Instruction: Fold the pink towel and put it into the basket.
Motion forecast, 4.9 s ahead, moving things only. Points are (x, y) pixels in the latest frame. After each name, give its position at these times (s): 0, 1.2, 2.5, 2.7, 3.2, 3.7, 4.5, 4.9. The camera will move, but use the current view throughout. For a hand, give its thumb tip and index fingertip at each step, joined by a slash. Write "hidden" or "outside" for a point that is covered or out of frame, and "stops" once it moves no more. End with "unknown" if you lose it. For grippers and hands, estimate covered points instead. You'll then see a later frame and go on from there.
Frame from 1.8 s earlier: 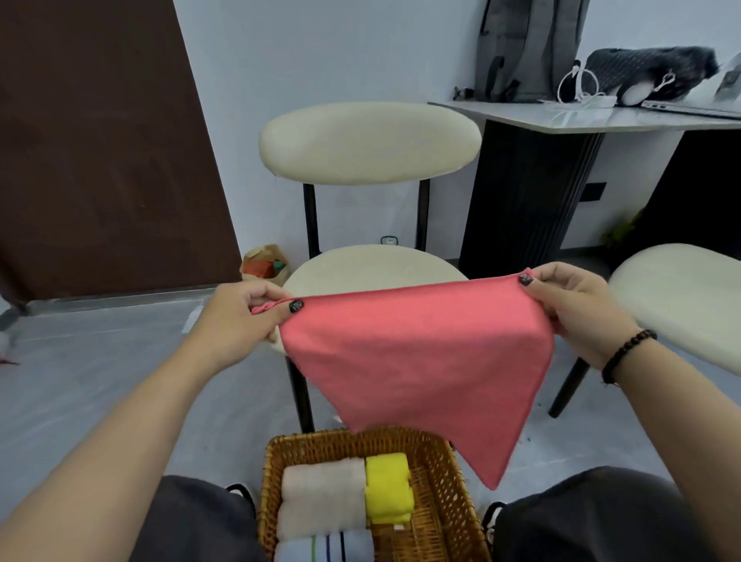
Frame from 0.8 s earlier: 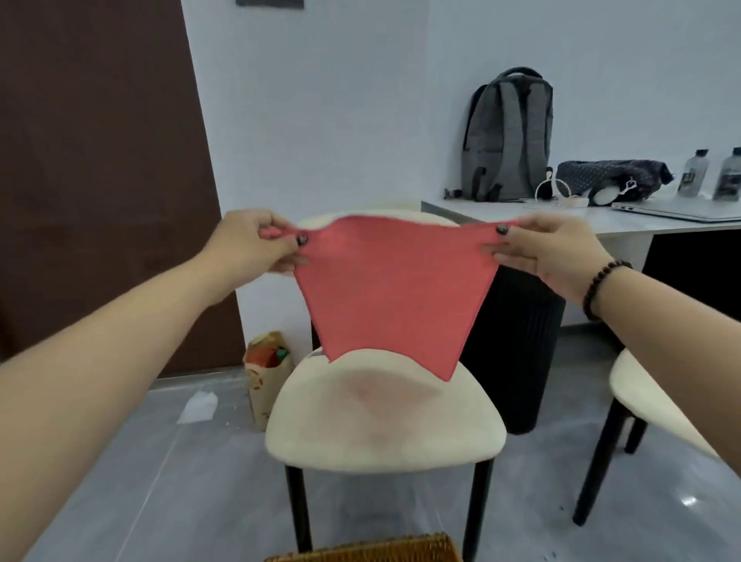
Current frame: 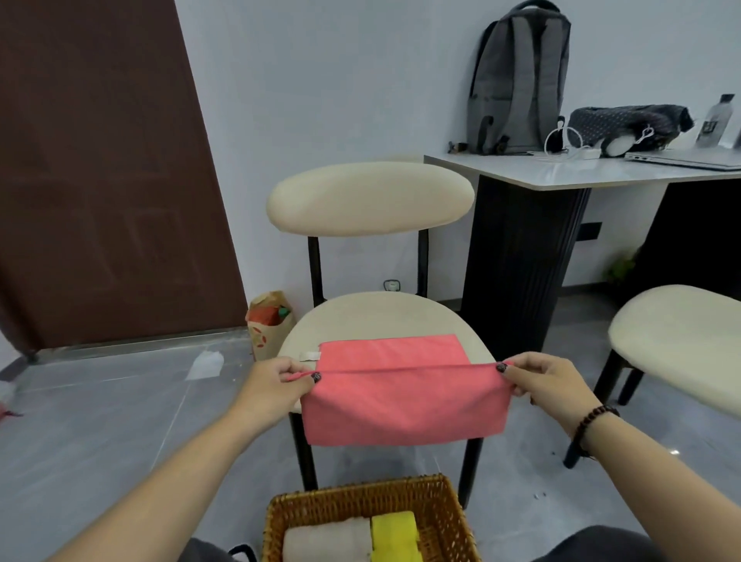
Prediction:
pink towel: (403, 396) (393, 385) (390, 367) (388, 366) (383, 363) (387, 356) (386, 372) (389, 366)
left hand: (311, 379)/(315, 378) (324, 337)/(324, 340) (371, 350)/(359, 327) (371, 352)/(358, 327) (349, 338)/(347, 325) (362, 412)/(366, 371) (321, 386)/(327, 389) (326, 342)/(322, 356)
right hand: (503, 367)/(498, 373) (448, 326)/(449, 331) (391, 348)/(392, 329) (407, 350)/(417, 327) (422, 352)/(415, 345) (431, 395)/(412, 372) (450, 378)/(448, 385) (453, 349)/(457, 341)

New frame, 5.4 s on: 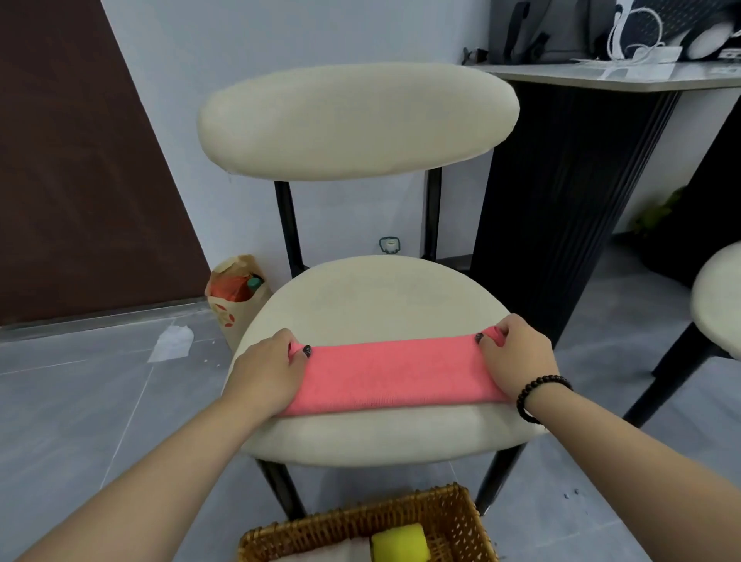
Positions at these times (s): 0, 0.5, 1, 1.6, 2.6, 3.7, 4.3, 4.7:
pink towel: (391, 374) (392, 376) (392, 371) (390, 367) (375, 357) (408, 390) (411, 382) (414, 382)
left hand: (298, 342)/(288, 357) (301, 346)/(285, 356) (300, 335)/(289, 347) (358, 369)/(347, 327) (316, 370)/(305, 341) (388, 441)/(396, 450) (364, 500)/(420, 444) (385, 462)/(402, 439)
right hand: (487, 332)/(493, 338) (489, 333)/(496, 342) (501, 338)/(496, 340) (378, 372)/(393, 329) (388, 360)/(407, 351) (446, 518)/(417, 433) (446, 499)/(436, 454) (440, 471)/(448, 465)

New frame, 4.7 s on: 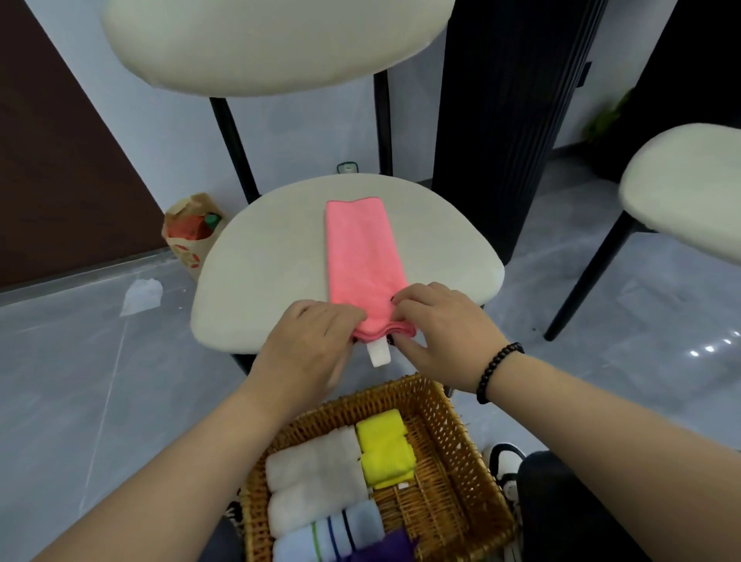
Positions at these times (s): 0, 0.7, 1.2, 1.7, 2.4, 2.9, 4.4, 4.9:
pink towel: (366, 267) (359, 261) (363, 260) (348, 265) (345, 266) (338, 270) (342, 279) (342, 276)
left hand: (347, 336)/(360, 315) (346, 311)/(348, 301) (352, 326)/(356, 310) (351, 293)/(348, 297) (345, 329)/(342, 307) (334, 303)/(325, 295) (332, 303)/(330, 300) (329, 281)/(320, 278)
right hand: (394, 334)/(402, 331) (400, 305)/(395, 302) (393, 326)/(397, 311) (391, 288)/(386, 295) (383, 324)/(379, 302) (367, 293)/(359, 290) (357, 290)/(350, 290) (361, 303)/(355, 277)

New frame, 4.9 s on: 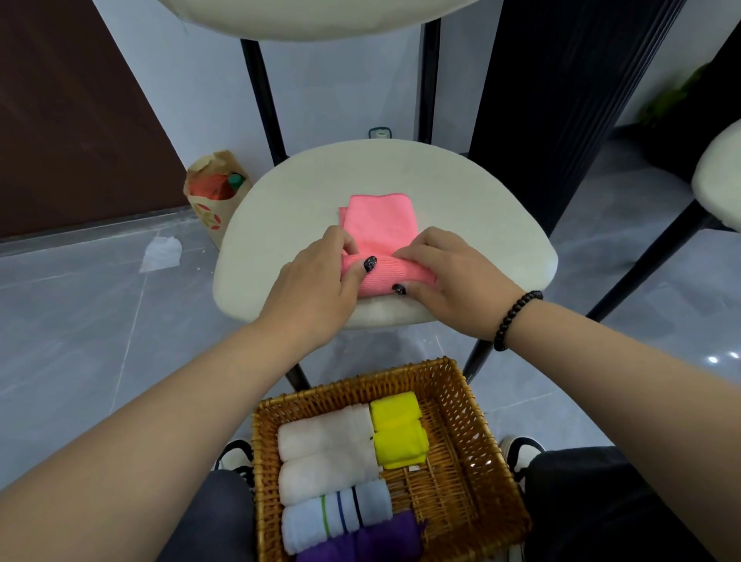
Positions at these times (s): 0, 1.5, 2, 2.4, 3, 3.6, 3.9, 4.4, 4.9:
pink towel: (381, 253) (382, 263) (378, 273) (377, 272) (369, 270) (350, 247) (351, 268) (474, 434) (438, 474)
left hand: (367, 257)/(356, 252) (366, 292)/(365, 263) (364, 262)/(355, 269) (370, 291)/(366, 260) (361, 288)/(351, 249) (339, 242)/(355, 256) (367, 257)/(372, 249) (481, 442)/(463, 399) (445, 479)/(420, 444)
right hand: (399, 284)/(394, 254) (390, 278)/(388, 259) (384, 280)/(382, 254) (384, 271)/(381, 258) (377, 269)/(375, 257) (356, 249)/(364, 257) (383, 261)/(377, 271) (472, 361)/(456, 340) (446, 459)/(441, 447)

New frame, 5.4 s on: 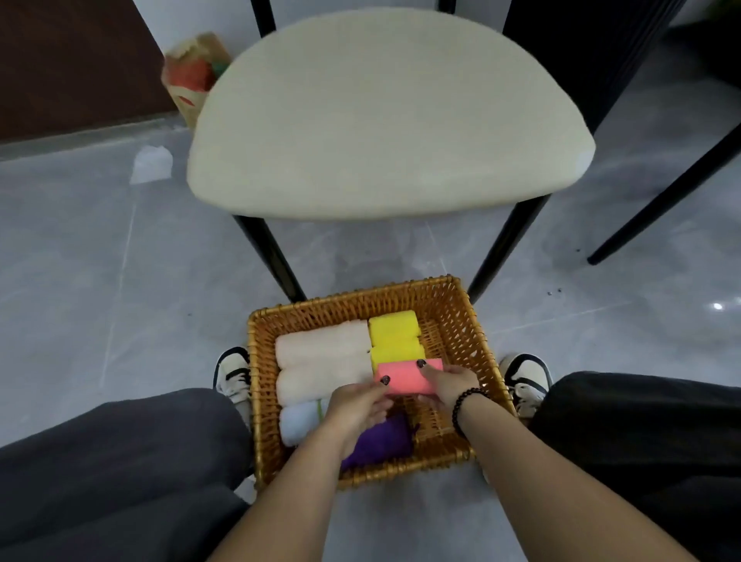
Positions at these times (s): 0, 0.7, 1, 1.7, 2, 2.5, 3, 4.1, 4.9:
pink towel: (409, 375) (403, 384) (398, 385) (394, 382) (392, 384) (392, 384) (392, 384) (475, 450) (651, 307)
wicker basket with rolled towels: (373, 382) (373, 382) (373, 382) (373, 382) (373, 382) (373, 382) (374, 384) (428, 421) (500, 301)
left hand: (387, 385)/(385, 388) (372, 400)/(344, 363) (379, 409)/(366, 363) (363, 387)/(340, 343) (367, 424)/(355, 358) (332, 393)/(326, 345) (273, 417)/(238, 379) (263, 419)/(256, 411) outside
right hand: (415, 364)/(430, 370) (411, 380)/(418, 378) (409, 377)/(421, 381) (399, 362)/(403, 325) (387, 389)/(380, 344) (396, 373)/(387, 328) (471, 382)/(493, 339) (656, 443)/(635, 447) outside

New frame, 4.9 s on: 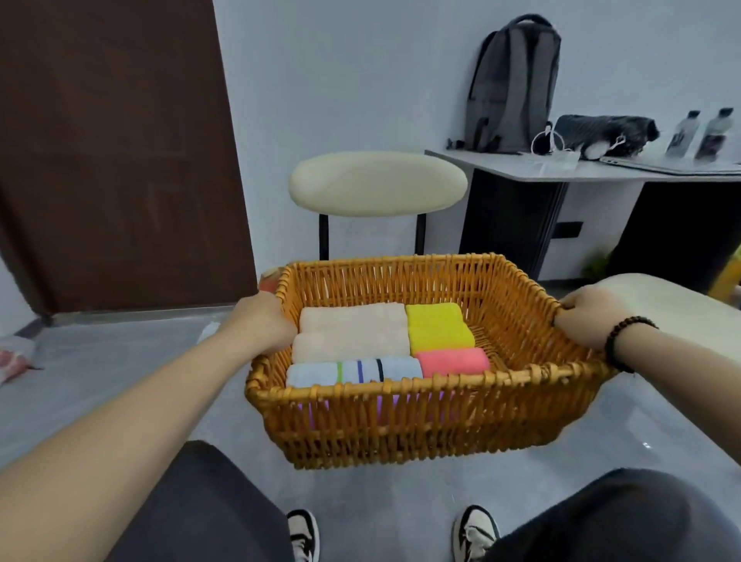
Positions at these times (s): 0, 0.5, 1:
pink towel: (453, 363) (414, 284) (402, 276)
wicker basket with rolled towels: (417, 362) (387, 278) (380, 273)
left hand: (279, 322)/(278, 333) (285, 251)/(285, 255) (291, 253)/(293, 255)
right hand: (564, 315)/(558, 328) (497, 252)/(491, 260) (468, 249)/(464, 257)

